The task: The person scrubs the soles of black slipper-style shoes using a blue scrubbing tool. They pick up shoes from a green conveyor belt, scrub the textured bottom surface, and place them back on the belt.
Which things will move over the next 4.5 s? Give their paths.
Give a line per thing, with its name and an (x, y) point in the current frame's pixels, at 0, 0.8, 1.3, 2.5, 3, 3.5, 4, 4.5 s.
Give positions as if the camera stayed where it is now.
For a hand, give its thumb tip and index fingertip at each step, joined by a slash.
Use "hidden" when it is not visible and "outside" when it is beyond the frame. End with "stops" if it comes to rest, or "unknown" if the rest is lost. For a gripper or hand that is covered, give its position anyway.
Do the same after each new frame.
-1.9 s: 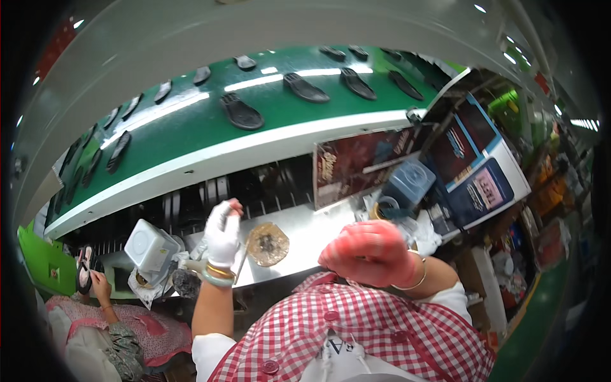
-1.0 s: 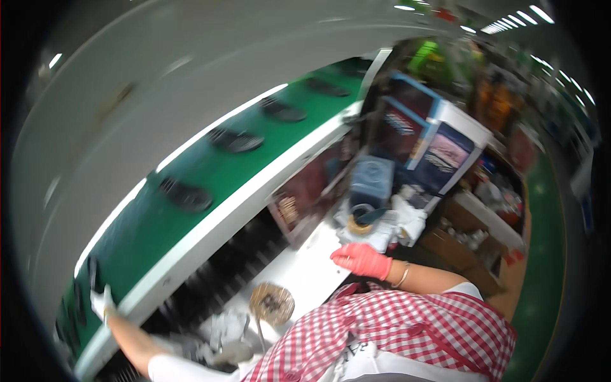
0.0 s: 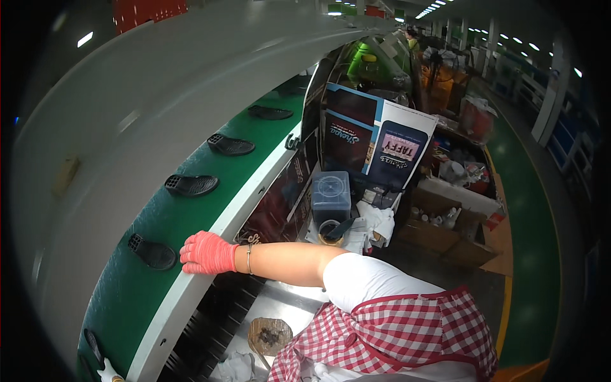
black shoe sole: (94, 348) (214, 343) (313, 327) (312, 271) (311, 286) (306, 290) (301, 282) (298, 279)
blue scrubbing tool: (340, 229) (340, 229) (340, 229) (339, 226) (337, 232) (334, 245) (319, 269) (325, 281)
left hand: (102, 362)/(96, 372) outside/(205, 375) (322, 345)/(298, 342) (308, 288)/(304, 273) (300, 300)/(302, 289) (288, 308)/(297, 293) (278, 308)/(294, 283) (276, 303)/(291, 278)
right hand: (188, 270)/(187, 261) (297, 327)/(287, 323) (371, 240)/(371, 233) (342, 221)/(340, 220) (343, 225)/(341, 224) (344, 225)/(339, 230) (325, 248)/(319, 251) (329, 260)/(324, 266)

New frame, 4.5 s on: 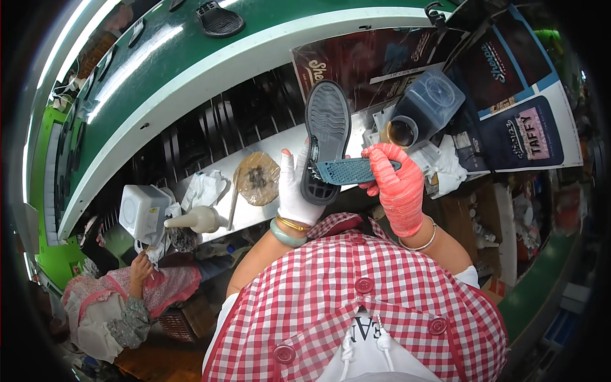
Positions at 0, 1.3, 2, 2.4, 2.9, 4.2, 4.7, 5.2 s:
black shoe sole: (326, 142) (360, 193) (358, 197) (311, 151) (317, 185) (344, 131) (346, 137) (344, 136)
blue scrubbing tool: (350, 171) (323, 190) (349, 192) (416, 141) (411, 136) (386, 135) (400, 114) (373, 166)
left hand: (280, 150)/(320, 136) (330, 149)/(359, 169) (326, 141)/(354, 181) (295, 173)/(309, 152) (296, 187)/(318, 188) (320, 158)/(355, 142) (322, 168)/(357, 152) (312, 154)/(348, 145)
right hand: (376, 152)/(365, 153) (336, 163)/(333, 168) (369, 167)/(364, 173) (443, 133)/(434, 133) (420, 134)/(417, 132) (408, 130)/(395, 124) (415, 107)/(401, 106) (398, 153)/(384, 152)

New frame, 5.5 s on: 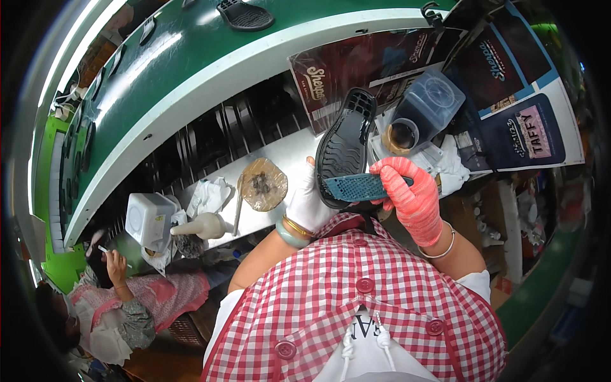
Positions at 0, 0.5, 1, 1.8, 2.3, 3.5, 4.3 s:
black shoe sole: (345, 148) (352, 176) (353, 196) (342, 199) (347, 187) (180, 47) (180, 47)
blue scrubbing tool: (359, 187) (343, 190) (339, 197) (370, 193) (358, 174) (394, 125) (395, 151)
left hand: (306, 155)/(343, 150) (314, 159)/(352, 168) (324, 168)/(354, 191) (316, 158)/(342, 189) (314, 157)/(347, 173) (139, 94)/(164, 83) (92, 155)/(82, 168)
right hand: (385, 171)/(373, 171) (361, 164)/(352, 170) (350, 171)/(347, 178) (380, 172)/(370, 176) (381, 158)/(374, 157) (423, 121)/(414, 115) (424, 152)/(415, 151)

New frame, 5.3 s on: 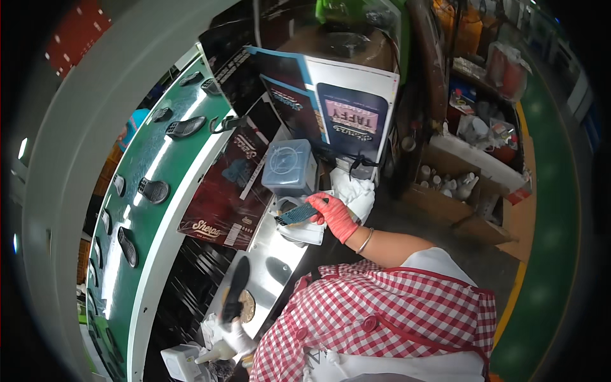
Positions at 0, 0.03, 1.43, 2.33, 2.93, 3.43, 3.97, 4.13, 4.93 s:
black shoe sole: (236, 289) (244, 289) (275, 279) (247, 270) (253, 271) (255, 276) (253, 275) (253, 276) (229, 278)
blue scrubbing tool: (298, 213) (300, 213) (312, 193) (312, 194) (295, 209) (293, 210) (294, 210) (294, 210) (250, 267)
left hand: (230, 324)/(214, 315) (241, 318)/(224, 311) (264, 296)/(275, 289) (258, 288)/(262, 266) (261, 285)/(267, 267) (263, 284)/(267, 269) (262, 283)/(263, 269) (259, 283)/(264, 269) (228, 295)/(244, 271)
right hand: (313, 198)/(309, 201) (313, 198)/(310, 201) (324, 182)/(321, 183) (315, 182)/(317, 182) (297, 199)/(299, 197) (294, 200)/(297, 198) (295, 202)/(298, 200) (295, 201)/(298, 200) (250, 247)/(251, 249)

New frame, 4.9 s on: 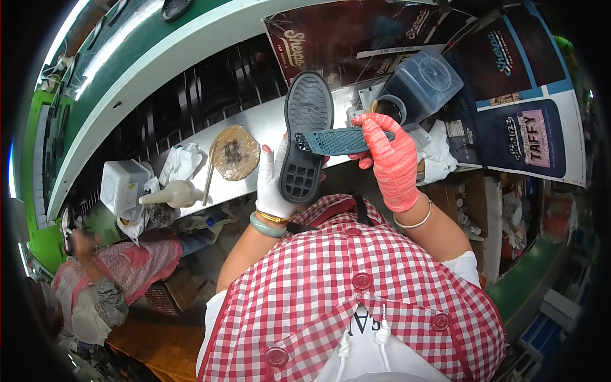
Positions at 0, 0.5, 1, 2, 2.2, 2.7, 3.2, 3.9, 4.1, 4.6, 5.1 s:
black shoe sole: (305, 137) (306, 133) (323, 135) (345, 186) (345, 189) (296, 133) (296, 167) (316, 148) (316, 149) (314, 131) (321, 132)
blue scrubbing tool: (338, 141) (333, 157) (336, 173) (322, 192) (330, 192) (400, 125) (406, 117) (395, 115) (394, 120) (347, 143) (346, 140)
left hand: (258, 147)/(298, 130) (261, 145)/(299, 125) (286, 143)/(319, 126) (301, 138)/(343, 158) (303, 135)/(340, 159) (273, 154)/(289, 137) (272, 174)/(296, 170) (290, 157)/(318, 154) (290, 158)/(318, 154) (286, 152)/(319, 138) (294, 162)/(327, 138)
right hand: (369, 123)/(356, 122) (360, 138)/(347, 139) (361, 159)/(349, 155) (328, 164)/(324, 170) (344, 162)/(339, 169) (435, 114)/(418, 114) (420, 111)/(418, 110) (408, 111)/(405, 111) (409, 114)/(405, 114) (382, 129)/(367, 127) (379, 128)/(364, 121)

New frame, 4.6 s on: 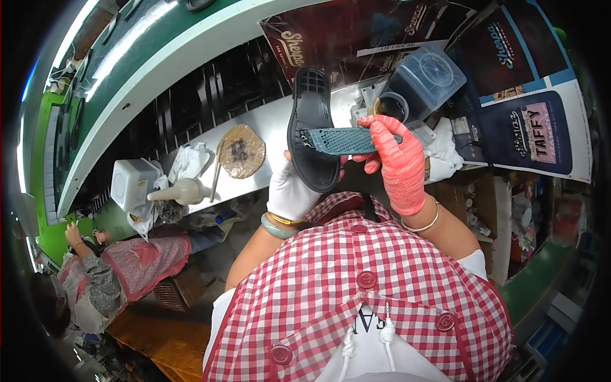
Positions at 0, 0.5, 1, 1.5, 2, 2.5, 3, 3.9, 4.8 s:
black shoe sole: (312, 129) (317, 130) (328, 136) (325, 132) (331, 145) (334, 184) (337, 192) (337, 186) (309, 176)
blue scrubbing tool: (344, 140) (341, 137) (366, 92) (351, 148) (345, 188) (322, 192) (334, 197) (365, 179) (406, 119)
left hand: (285, 150)/(319, 136) (290, 159)/(326, 136) (297, 177)/(335, 152) (293, 163)/(333, 145) (290, 156)/(328, 145) (311, 163)/(339, 168) (320, 212)/(331, 182) (308, 158)/(334, 176) (284, 179)/(309, 175)
right hand: (378, 126)/(363, 124) (373, 124)/(359, 118) (400, 84)/(384, 81) (381, 131)/(366, 132) (369, 170)/(355, 170) (327, 169)/(325, 168) (340, 175)/(337, 174) (395, 171)/(386, 167) (418, 115)/(415, 112)

